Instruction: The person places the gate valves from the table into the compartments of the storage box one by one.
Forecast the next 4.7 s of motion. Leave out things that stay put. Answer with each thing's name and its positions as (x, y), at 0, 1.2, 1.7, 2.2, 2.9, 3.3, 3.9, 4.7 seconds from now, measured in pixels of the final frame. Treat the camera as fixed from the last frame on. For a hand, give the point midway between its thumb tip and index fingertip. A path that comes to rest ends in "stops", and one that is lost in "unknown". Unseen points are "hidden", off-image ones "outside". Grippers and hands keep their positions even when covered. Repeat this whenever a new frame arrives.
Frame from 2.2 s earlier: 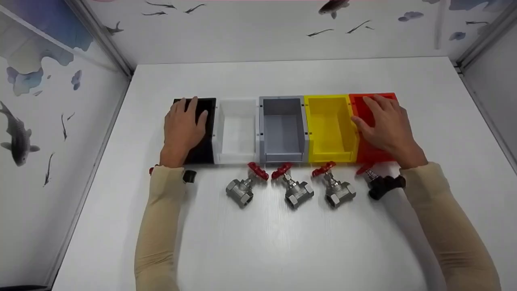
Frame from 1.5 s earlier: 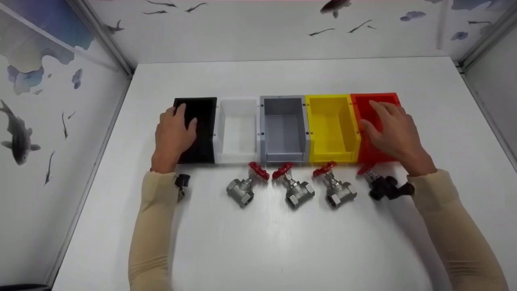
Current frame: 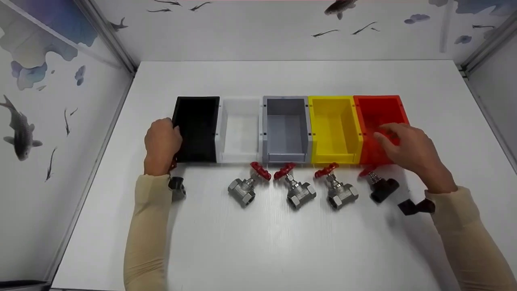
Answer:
right hand: (380, 135) (386, 151) (384, 159) (384, 166) (384, 172) (383, 174) (379, 177) (378, 182)

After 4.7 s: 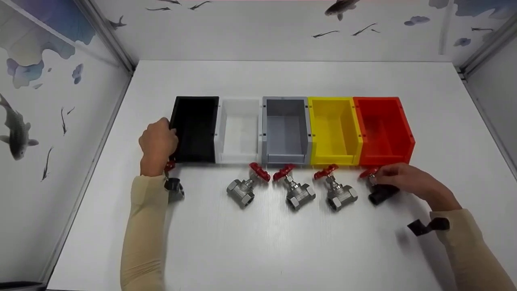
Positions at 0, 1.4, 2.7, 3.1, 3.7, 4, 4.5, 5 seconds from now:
black gate valve with red handwheel: (379, 185) (383, 183) (387, 178) (389, 173) (392, 160) (392, 155) (392, 147) (389, 142)
right hand: (377, 184) (377, 180) (381, 174) (384, 168) (388, 156) (389, 151) (390, 141) (386, 136)

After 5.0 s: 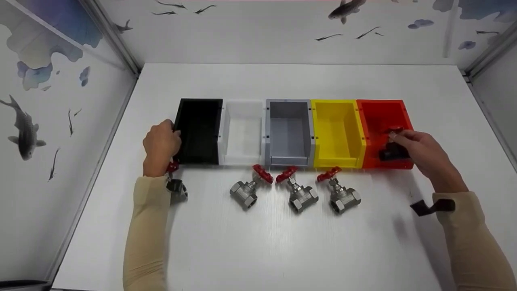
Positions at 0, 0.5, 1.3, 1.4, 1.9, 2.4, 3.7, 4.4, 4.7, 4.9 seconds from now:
black gate valve with red handwheel: (393, 145) (386, 142) (382, 139) (382, 139) (378, 138) stops
right hand: (390, 139) (383, 135) (378, 133) (377, 132) stops

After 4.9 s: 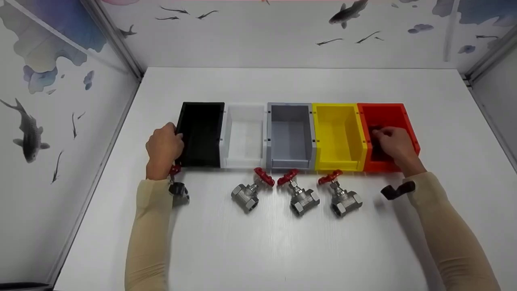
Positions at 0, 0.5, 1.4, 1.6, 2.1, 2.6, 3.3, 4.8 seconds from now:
right hand: (376, 133) (376, 134) (376, 134) (377, 134) (380, 132) (384, 130) (382, 131) (371, 148)

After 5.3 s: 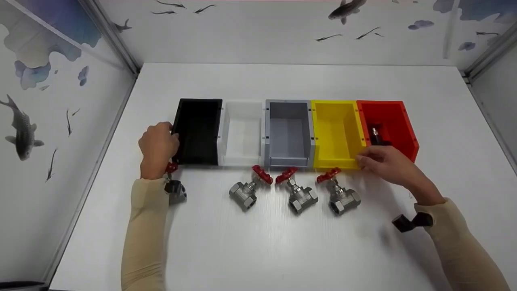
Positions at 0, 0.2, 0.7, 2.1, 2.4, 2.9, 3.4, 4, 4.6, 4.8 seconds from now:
right hand: (357, 161) (355, 165) (350, 172) (342, 178) (341, 179) (338, 182) (334, 187) (335, 189) (334, 184) (333, 184)

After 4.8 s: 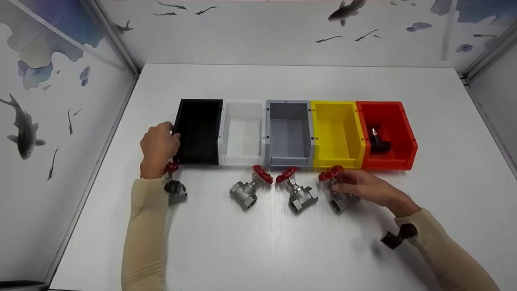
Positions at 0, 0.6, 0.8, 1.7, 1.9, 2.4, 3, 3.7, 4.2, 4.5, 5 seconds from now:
silver gate valve with red handwheel: (339, 190) (339, 190) (338, 190) (337, 188) (337, 188) (337, 188) (337, 187) (337, 182) (338, 174) (338, 171) (339, 166)
right hand: (333, 184) (331, 186) (330, 185) (329, 184) (330, 186) (331, 187) (331, 185) (335, 181) (336, 173) (335, 168) (336, 165)

